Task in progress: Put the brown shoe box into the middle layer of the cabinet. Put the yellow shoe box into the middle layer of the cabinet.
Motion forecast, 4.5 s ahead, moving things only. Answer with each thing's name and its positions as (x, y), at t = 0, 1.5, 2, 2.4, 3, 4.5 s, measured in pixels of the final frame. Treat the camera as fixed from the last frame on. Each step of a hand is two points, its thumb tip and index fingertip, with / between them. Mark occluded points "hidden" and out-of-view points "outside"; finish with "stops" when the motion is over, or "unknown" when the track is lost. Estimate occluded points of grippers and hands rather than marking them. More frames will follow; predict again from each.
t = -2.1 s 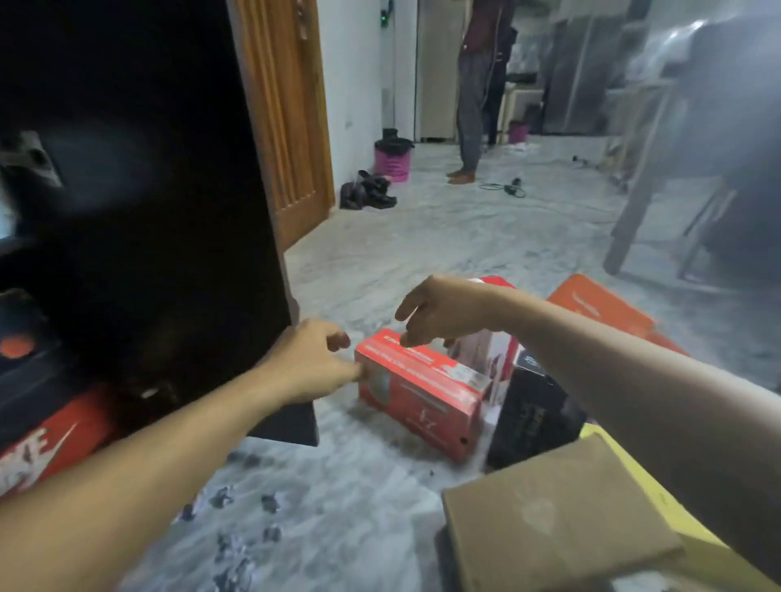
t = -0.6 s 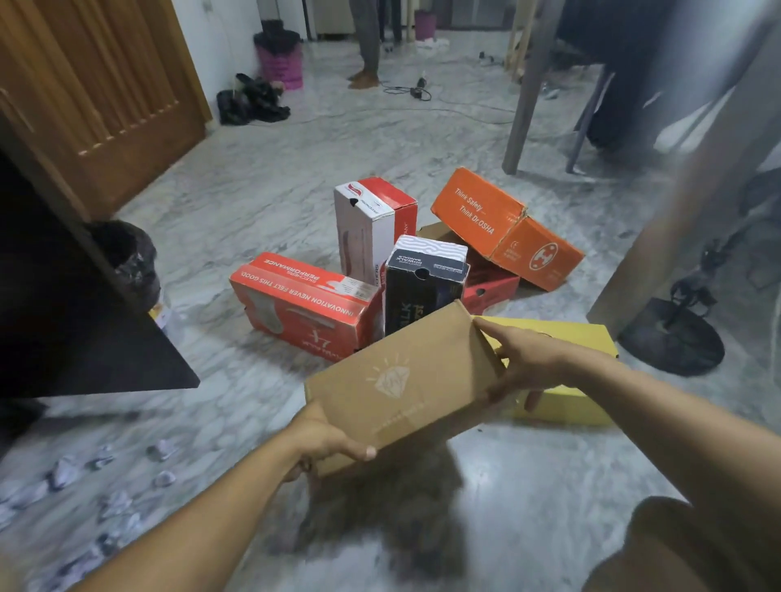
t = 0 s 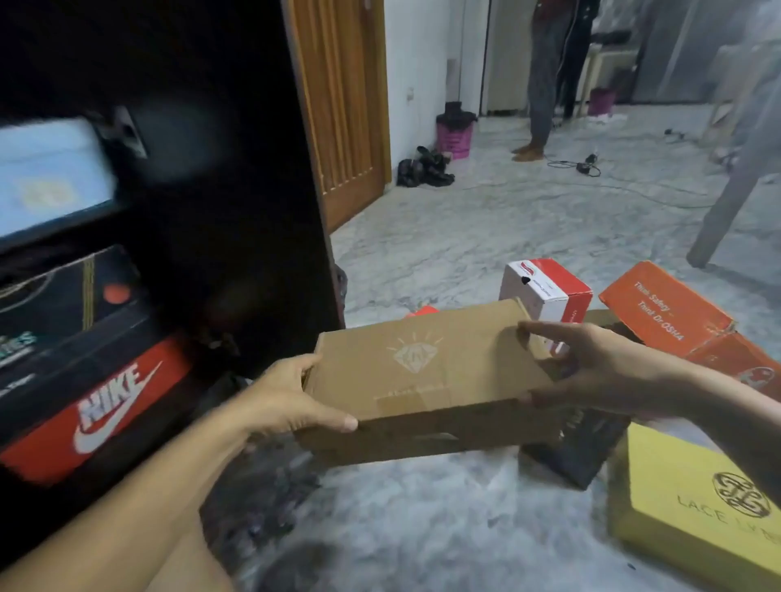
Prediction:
brown cardboard shoe box: (433, 385) outside outside outside outside outside
yellow Lace Lynelle shoe box: (702, 507) hidden hidden hidden hidden outside
left hand: (360, 440)/(346, 378) outside outside outside outside (687, 533)/(649, 474)
right hand: (517, 404)/(511, 322) outside/(28, 33) outside outside (19, 89)/(23, 76) outside

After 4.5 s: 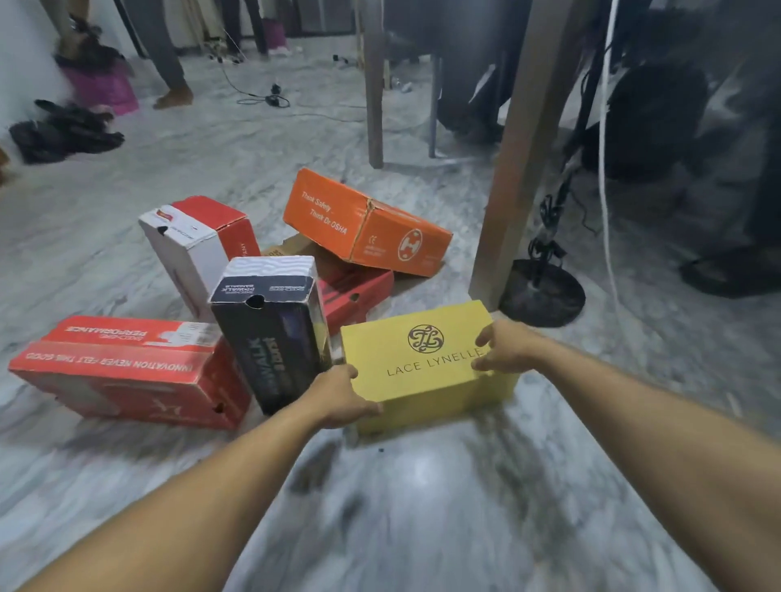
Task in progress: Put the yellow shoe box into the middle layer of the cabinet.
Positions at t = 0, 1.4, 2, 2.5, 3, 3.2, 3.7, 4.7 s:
yellow Lace Lynelle shoe box: (427, 366) (445, 244) (189, 160) outside hidden hidden hidden hidden
left hand: (385, 407)/(354, 370) (388, 276)/(317, 229) (7, 231)/outside unknown
right hand: (469, 364)/(479, 341) (516, 260)/(545, 234) (318, 160)/(356, 107) unknown

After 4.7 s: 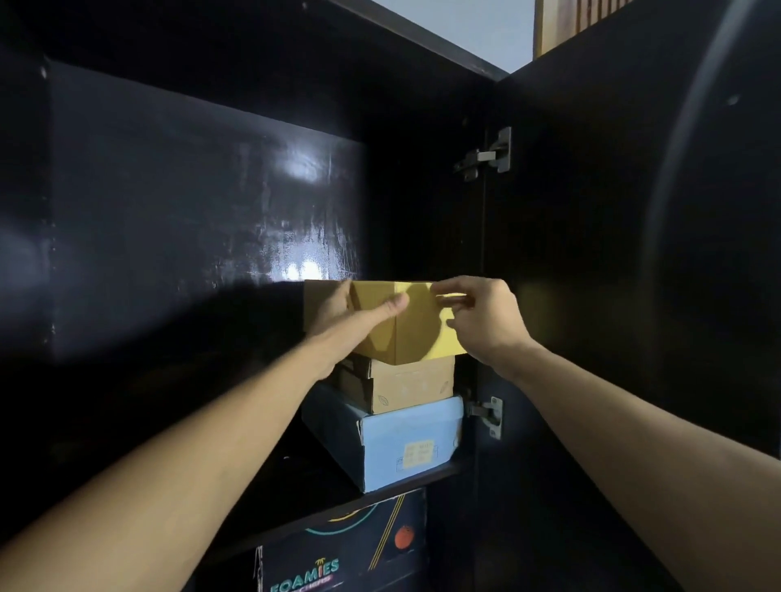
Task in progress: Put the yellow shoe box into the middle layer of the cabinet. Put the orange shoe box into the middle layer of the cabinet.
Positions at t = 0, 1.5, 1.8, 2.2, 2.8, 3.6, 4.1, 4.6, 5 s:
yellow Lace Lynelle shoe box: (390, 319) (408, 311) stops
left hand: (409, 294)/(373, 285) (595, 480)/(558, 446) outside unknown
right hand: (461, 306)/(435, 286) (642, 459)/(620, 437) outside unknown

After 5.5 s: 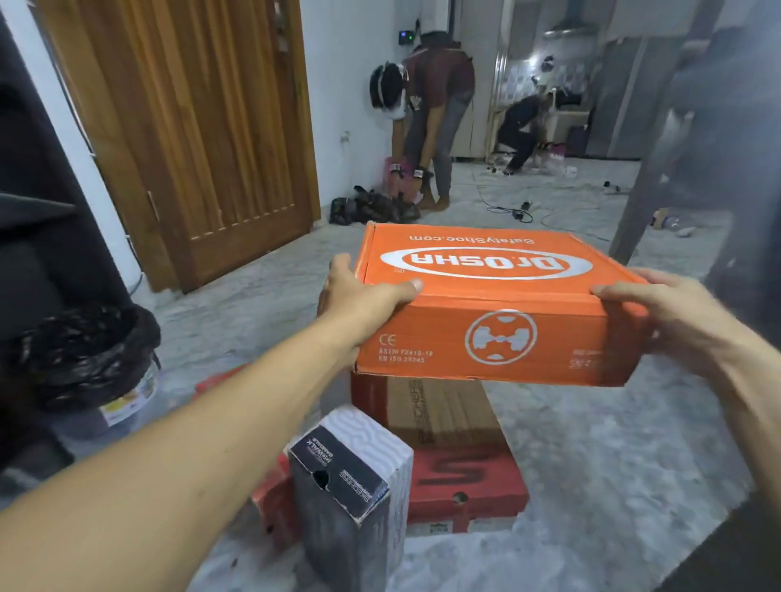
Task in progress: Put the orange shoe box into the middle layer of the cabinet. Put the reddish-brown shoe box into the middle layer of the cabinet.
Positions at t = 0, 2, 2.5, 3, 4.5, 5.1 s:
orange Dr. OSHA shoe box: (498, 303) outside hidden hidden hidden hidden
right hand: (591, 290)/(595, 277) outside unknown

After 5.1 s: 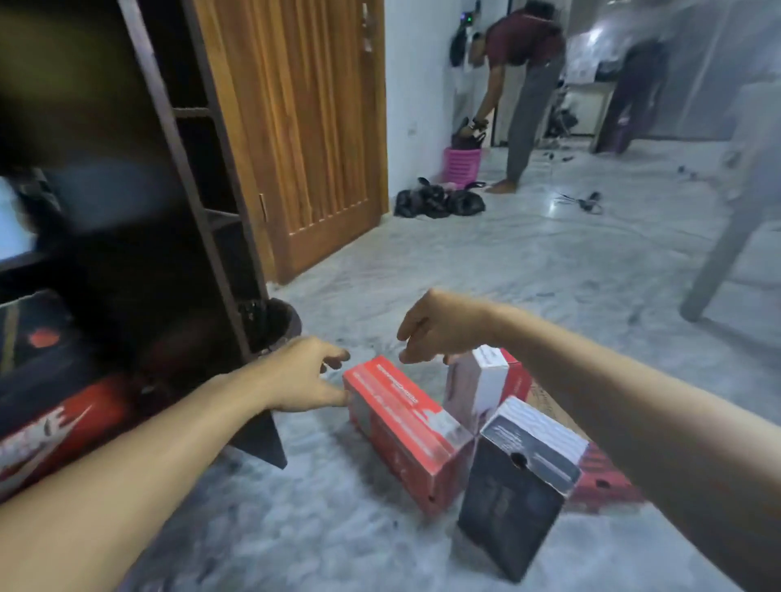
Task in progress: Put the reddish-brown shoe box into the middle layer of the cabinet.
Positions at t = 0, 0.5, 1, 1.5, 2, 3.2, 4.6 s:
red and brown Skechers shoe box: (586, 461) (586, 461) (586, 461) (606, 432) (603, 428) (661, 301) (174, 466)
left hand: (358, 398)/(349, 353) (491, 436)/(489, 430) (591, 408)/(581, 394) (594, 408)/(576, 388) (557, 407)/(542, 380) (600, 320)/(580, 288) outside
right hand: (405, 358)/(403, 341) (561, 415)/(561, 412) (612, 464)/(605, 438) (674, 463)/(671, 444) (630, 471)/(676, 458) (732, 327)/(764, 285) (221, 533)/(270, 355)

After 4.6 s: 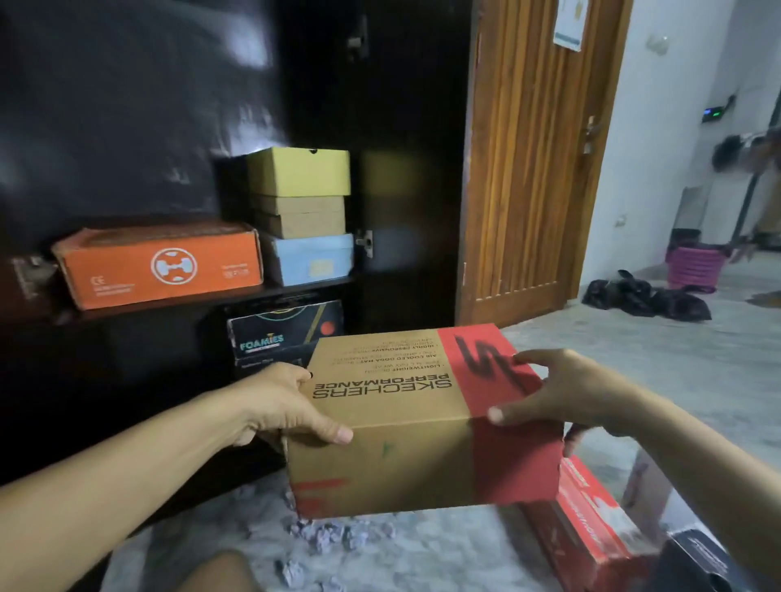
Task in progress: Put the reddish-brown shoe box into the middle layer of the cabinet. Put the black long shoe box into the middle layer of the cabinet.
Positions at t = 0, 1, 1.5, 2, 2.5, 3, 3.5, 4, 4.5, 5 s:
red and brown Skechers shoe box: (421, 415) (170, 221) (161, 197) (172, 215) (174, 223) (178, 216) (178, 216) hidden hidden hidden
long black Skechers GoWalk shoe box: (702, 565) (702, 565) (702, 565) (702, 565) (702, 565) (702, 565) (702, 565) (702, 565) outside outside
left hand: (356, 451)/(334, 403) (108, 226)/(75, 183) (99, 186)/(67, 158) (115, 189)/(64, 163) (113, 192)/(76, 180) (178, 218)/(143, 195) (360, 289)/(343, 275) (576, 453)/(559, 434) (674, 579)/(657, 565) outside
right hand: (488, 429)/(503, 362) (212, 212)/(241, 183) (187, 179)/(215, 163) (198, 182)/(220, 175) (207, 187)/(210, 177) (232, 194)/(253, 199) (379, 277)/(389, 276) (632, 450)/(643, 448) outside/(703, 508) outside

